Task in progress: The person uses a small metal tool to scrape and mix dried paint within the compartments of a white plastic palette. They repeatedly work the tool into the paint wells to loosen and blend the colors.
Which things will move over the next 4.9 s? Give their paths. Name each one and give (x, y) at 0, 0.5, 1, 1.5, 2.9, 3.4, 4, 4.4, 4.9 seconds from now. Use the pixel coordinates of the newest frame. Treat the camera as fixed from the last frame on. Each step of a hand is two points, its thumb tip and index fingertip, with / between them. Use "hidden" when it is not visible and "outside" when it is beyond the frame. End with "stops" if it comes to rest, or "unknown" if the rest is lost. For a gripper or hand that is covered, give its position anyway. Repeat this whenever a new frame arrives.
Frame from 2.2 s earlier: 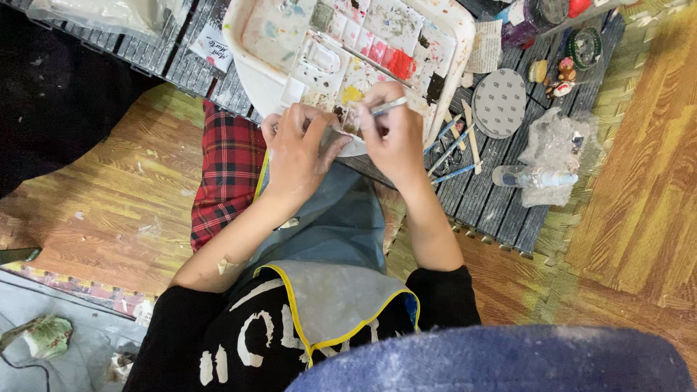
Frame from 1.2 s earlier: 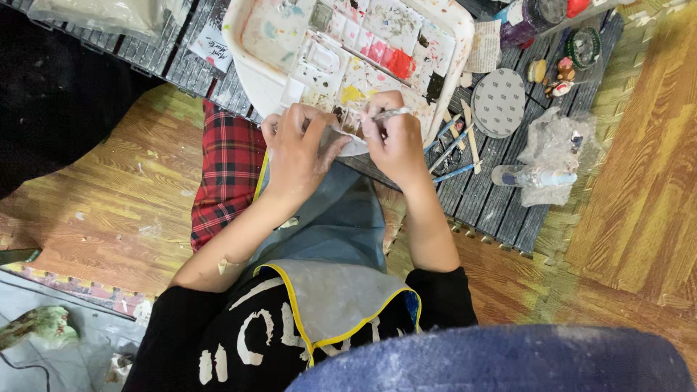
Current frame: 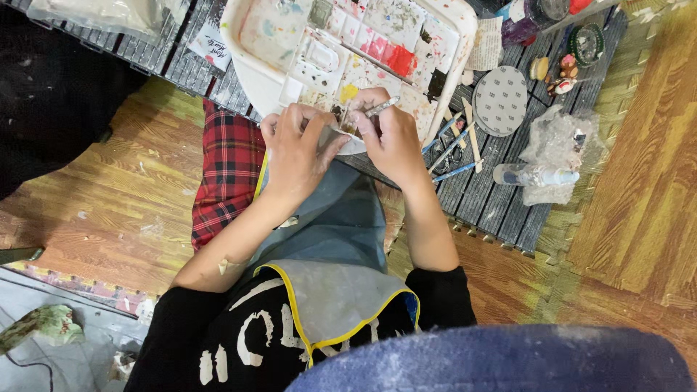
small metal tool: (376, 109) (382, 108) (384, 109) (388, 107) (394, 104) (400, 112) (417, 143) (457, 128) (443, 158)
white folding paint palette: (367, 68) (368, 67) (366, 67) (366, 67) (364, 68) (360, 72) (359, 77) (336, 80) (329, 81)
paint-stained white tray: (347, 52) (347, 52) (347, 52) (347, 52) (344, 51) (345, 53) (348, 58) (356, 63) (348, 70)
left hand: (347, 141)/(331, 118) (346, 141)/(331, 118) (345, 134)/(340, 120) (349, 125)/(342, 126) (326, 100)/(318, 90) (256, 53)/(238, 51) (233, 44)/(230, 40) (187, 74)/(188, 63) (241, 121)/(227, 130)
right hand: (356, 113)/(360, 107) (363, 112)/(365, 101) (362, 115)/(364, 105) (366, 114)/(366, 106) (372, 106)/(373, 104) (385, 113)/(385, 111) (399, 145)/(395, 140) (441, 122)/(445, 116) (432, 155)/(429, 149)

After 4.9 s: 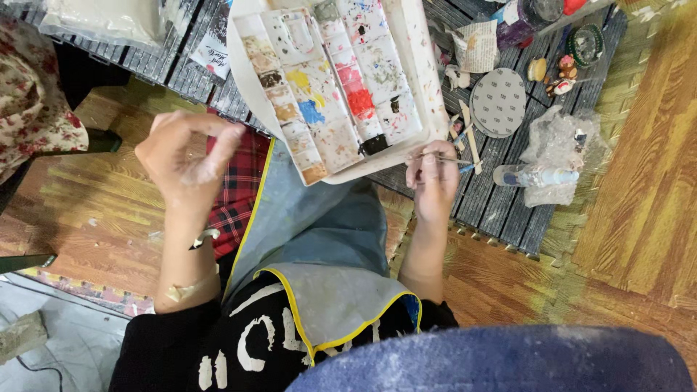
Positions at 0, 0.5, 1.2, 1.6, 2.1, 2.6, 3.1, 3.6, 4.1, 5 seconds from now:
small metal tool: (441, 159) (455, 165) (364, 122) (289, 53) (280, 49) (283, 41) (282, 38) (281, 35) (273, 40) (272, 49)
white folding paint palette: (328, 85) (323, 78) (323, 81) (314, 90) stops
paint-stained white tray: (346, 74) (347, 69) (340, 85) stops
round white turntable: (313, 68) (312, 58) (306, 58) (297, 60) stops
left hand: (241, 125)/(228, 134) (293, 203)/(269, 200) (256, 109)/(242, 108) (255, 108)/(248, 73) (258, 105)/(257, 75) (253, 104)/(254, 73) (258, 105)/(256, 78) (255, 102)/(254, 75) stops
right hand: (431, 156)/(428, 150) (445, 160)/(444, 156) (347, 123)/(349, 112) (280, 67)/(276, 52) (268, 53)/(268, 50) (274, 51)/(272, 43) (269, 45)/(270, 43) (268, 44)/(272, 40) (258, 48)/(254, 36) (264, 57)/(265, 47)

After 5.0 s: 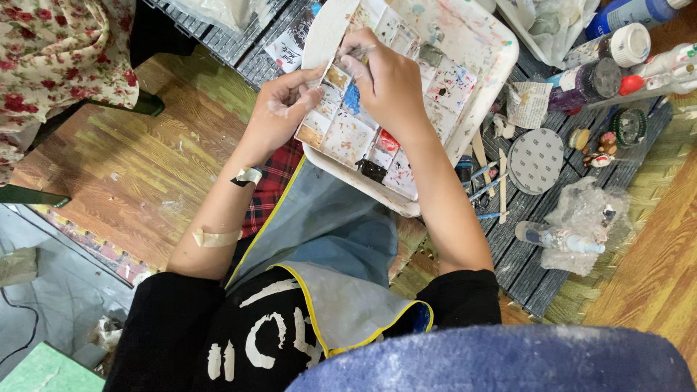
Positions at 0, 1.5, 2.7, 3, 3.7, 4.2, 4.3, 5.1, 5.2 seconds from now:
small metal tool: (355, 52) (360, 41) (371, 36) (392, 33) (421, 89) (409, 119) (418, 122) (423, 64) (423, 31)
white folding paint palette: (380, 98) (380, 96) (382, 99) (380, 99) (363, 98) (362, 96) stops
paint-stained white tray: (407, 100) (407, 100) (407, 100) (404, 101) (395, 107) (393, 105) (393, 105) (388, 107) (389, 112)
left hand: (320, 94)/(325, 73) (320, 94)/(326, 71) (317, 93)/(324, 74) (321, 87)/(329, 68) (368, 104)/(371, 88) (331, 88)/(340, 85) (313, 83)/(318, 88) (296, 149)/(287, 142) (300, 115)/(293, 98)
right hand: (345, 57)/(349, 50) (347, 47)/(353, 38) (356, 41)/(360, 30) (381, 37)/(382, 29) (415, 95)/(419, 80) (399, 120)/(407, 111) (407, 121)/(416, 112) (410, 65)/(421, 49) (404, 28)/(412, 17)

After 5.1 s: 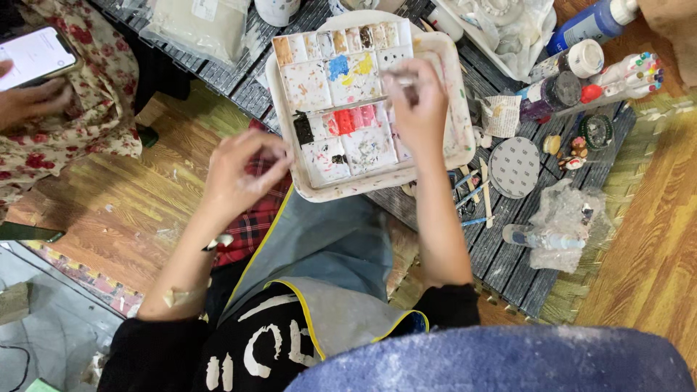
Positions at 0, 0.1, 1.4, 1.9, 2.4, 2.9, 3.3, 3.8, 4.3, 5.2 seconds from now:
small metal tool: (401, 79) (399, 51) (359, 58) (370, 56) (360, 64) (359, 66) (362, 66) (369, 72) (377, 69) (370, 64)
white folding paint palette: (347, 103) (349, 104) (348, 118) stops
left hand: (288, 159)/(280, 153) (291, 128)/(284, 113) (321, 44)/(314, 45) (321, 47)/(313, 47) (320, 46)/(314, 46) (322, 45)/(314, 44) (321, 44)/(313, 45) (319, 46)/(313, 45) (334, 72)/(332, 58) (308, 89)/(308, 64)
right hand: (389, 81)/(397, 67) (382, 49)/(388, 40) (344, 56)/(356, 47) (354, 54)/(372, 50) (351, 63)/(356, 55) (352, 60)/(352, 52) (353, 65)/(355, 57) (358, 71)/(361, 62) (360, 68)/(381, 66) (352, 69)/(357, 54)

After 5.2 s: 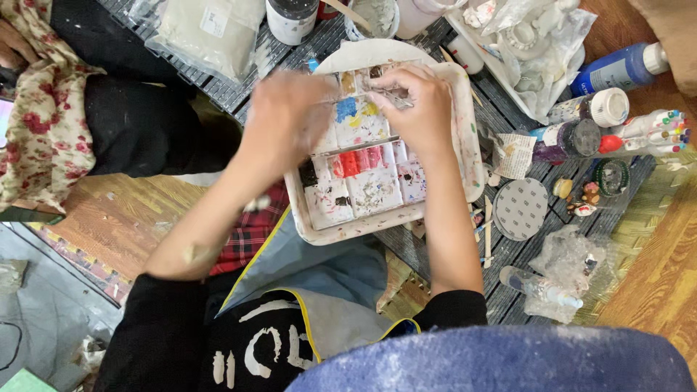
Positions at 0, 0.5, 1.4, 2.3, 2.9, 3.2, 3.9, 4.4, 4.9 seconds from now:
small metal tool: (390, 95) (397, 103) (390, 99) (383, 91) (386, 91) (385, 90) stops
left hand: (327, 112)/(330, 89) (334, 77)/(332, 72) (331, 79)/(330, 72) stops
right hand: (372, 97)/(378, 84) (384, 103)/(394, 94) (377, 95)/(388, 95) (374, 90)/(386, 91) (377, 90)/(389, 92) (374, 90)/(383, 90) stops

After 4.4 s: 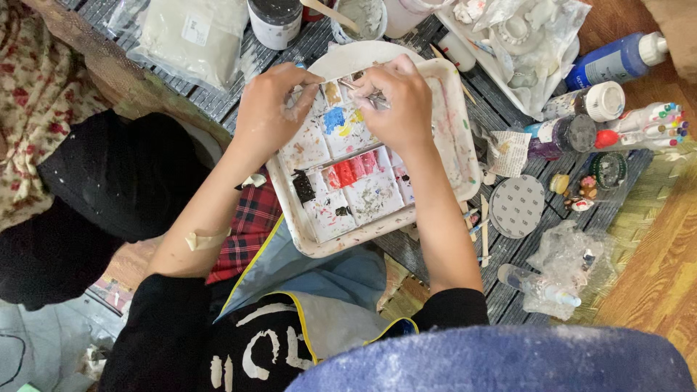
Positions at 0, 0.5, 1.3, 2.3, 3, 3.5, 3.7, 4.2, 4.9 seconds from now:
small metal tool: (364, 91) (366, 93) (379, 96) (373, 96) (360, 102) (368, 104) (372, 102) (362, 103) (378, 102)
right hand: (359, 99)/(364, 95) (367, 100)/(366, 97) (356, 97)/(367, 90) (354, 90)/(369, 89) (346, 93)/(362, 96) (355, 89)/(370, 99) (360, 92)/(375, 97) (350, 95)/(364, 98) (362, 100)/(375, 98)

